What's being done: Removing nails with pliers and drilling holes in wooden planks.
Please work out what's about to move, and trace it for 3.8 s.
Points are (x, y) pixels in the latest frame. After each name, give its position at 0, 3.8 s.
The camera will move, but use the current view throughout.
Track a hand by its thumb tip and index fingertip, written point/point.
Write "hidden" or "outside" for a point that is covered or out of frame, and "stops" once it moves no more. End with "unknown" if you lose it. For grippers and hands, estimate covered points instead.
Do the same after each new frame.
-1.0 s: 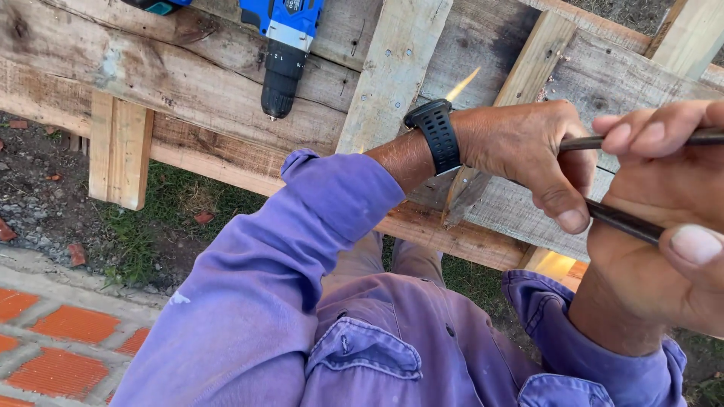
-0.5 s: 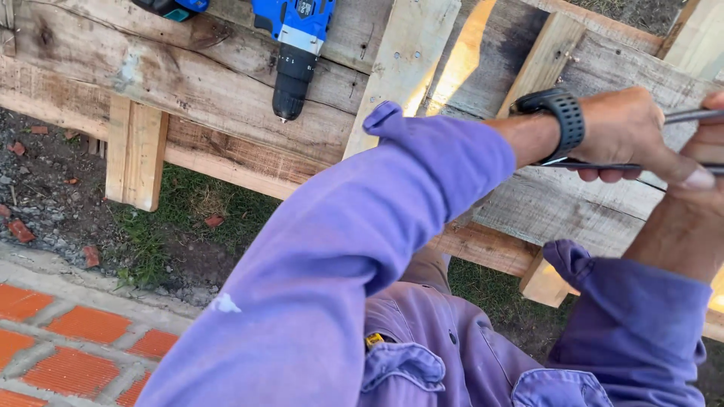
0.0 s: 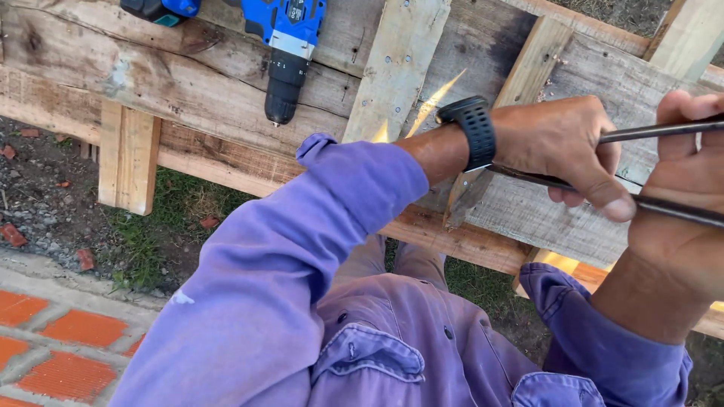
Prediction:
left hand: (626, 217)/(592, 197) (620, 208)/(576, 194)

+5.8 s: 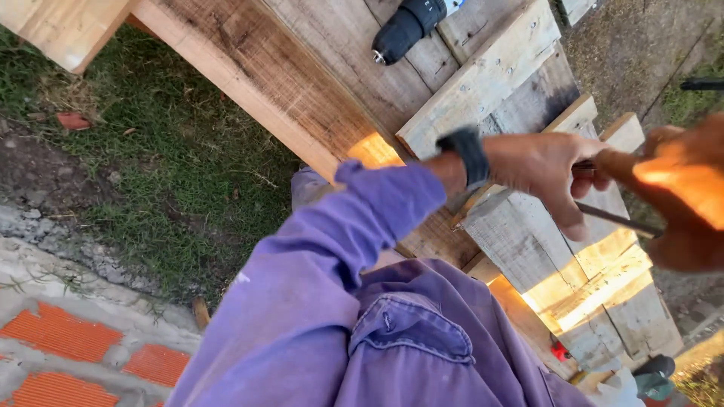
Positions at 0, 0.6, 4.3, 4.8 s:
long metal pincers: (594, 198) (581, 275) (602, 233) (593, 237)
left hand: (580, 235)/(621, 183) (583, 274)/(573, 267) (663, 285)/(647, 266) (647, 276)/(674, 235)
right hand: (659, 231)/(613, 178) (632, 382)/(630, 256) unknown

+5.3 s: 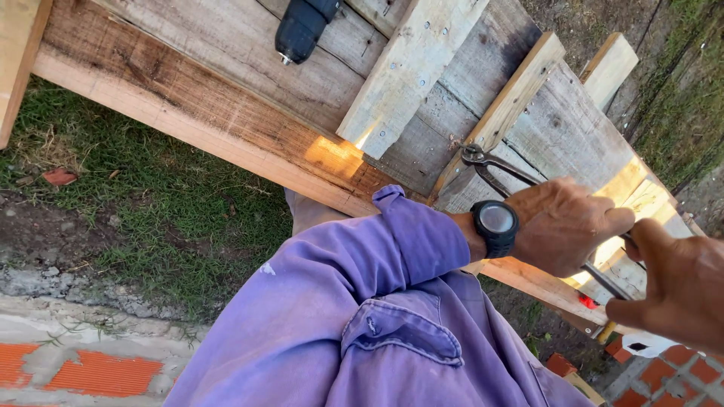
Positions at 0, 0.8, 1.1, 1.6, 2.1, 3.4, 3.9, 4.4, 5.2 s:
long metal pincers: (554, 215) (509, 234) (535, 228) (623, 227) (660, 163) (577, 119) (580, 112) (628, 108) (605, 118)
left hand: (594, 231)/(618, 229) (545, 263)/(545, 262) (565, 254)/(572, 255) (603, 256)/(585, 240) (634, 187)/(639, 167) (598, 118)/(595, 95) (596, 107)/(588, 87) (590, 96)/(554, 115) (588, 135)/(583, 109)
right hand: (607, 307)/(635, 256) (532, 305)/(554, 287) (579, 290)/(584, 278) (698, 235)/(698, 229) outside (708, 19)/(629, 24) unknown

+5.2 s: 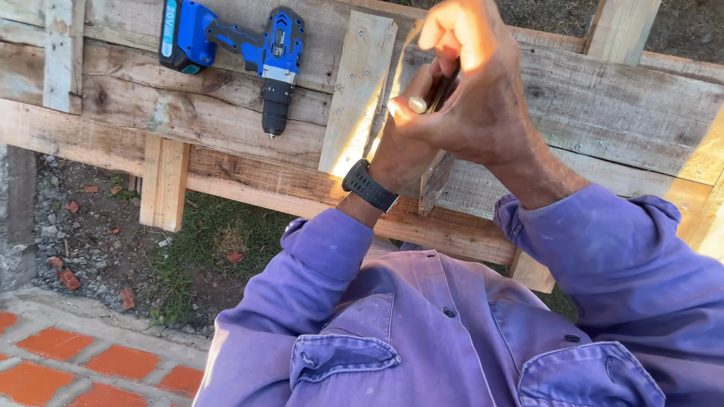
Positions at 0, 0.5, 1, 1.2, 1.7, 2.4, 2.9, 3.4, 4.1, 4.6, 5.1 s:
long metal pincers: (436, 96) (387, 98) (355, 96) (340, 95) (408, 93) (410, 95) (360, 108) (459, 80) (567, 182) (577, 174) (597, 175)
left hand: (464, 109)/(458, 91) (420, 89)/(419, 85) (403, 64)/(407, 68) (389, 94)/(388, 87) (429, 94)/(426, 56) (409, 87)/(444, 67) (385, 105)/(414, 83) (490, 88)/(486, 38) (624, 242)/(639, 239) (421, 137)/(415, 148) (458, 135)/(431, 138)
right hand: (406, 105)/(434, 47) (369, 100)/(371, 61) (292, 72)/(278, 27) (313, 41)/(342, 56) (392, 91)/(459, 57) (381, 98)/(402, 55) (341, 115)/(348, 61) outside/(560, 24) (583, 251)/(605, 211) (582, 218)/(616, 208) (625, 228)/(641, 219)

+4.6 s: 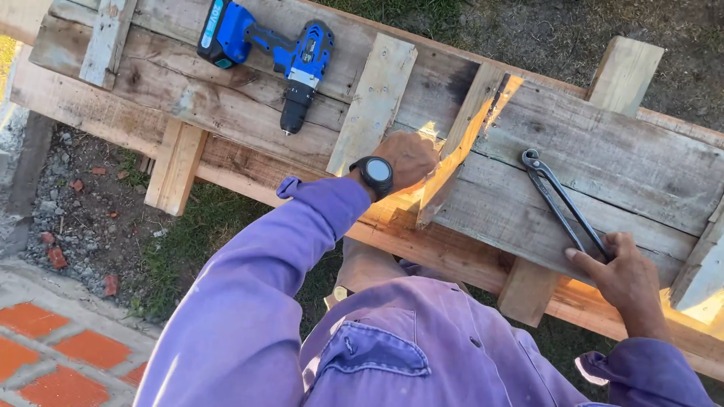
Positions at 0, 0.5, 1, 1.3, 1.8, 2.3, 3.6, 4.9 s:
long metal pincers: (569, 210) (587, 210) (560, 143) (520, 133) (485, 124) (482, 129) (496, 164) (493, 174)
left hand: (425, 155)/(418, 165) (458, 151)/(433, 153) (567, 173)/(554, 192) (521, 120)/(531, 150) (497, 96)/(504, 131) (501, 106)/(499, 140) (525, 162)/(484, 181) (492, 199)/(482, 193)
right hand: (571, 253)/(604, 247) (610, 263)/(626, 257) unknown

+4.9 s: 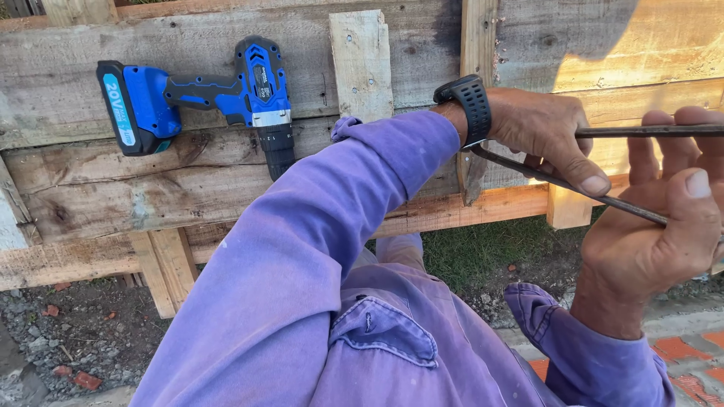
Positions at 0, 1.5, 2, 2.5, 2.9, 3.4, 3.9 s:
long metal pincers: (583, 162) (603, 144) (598, 135) (588, 136) (568, 142) (591, 126) (586, 123)
left hand: (599, 195)/(556, 174) (600, 185)/(584, 157) (614, 184)/(577, 158) (587, 187)/(566, 168) (565, 186)/(547, 163) (577, 152)/(566, 148) (596, 173)/(565, 141)

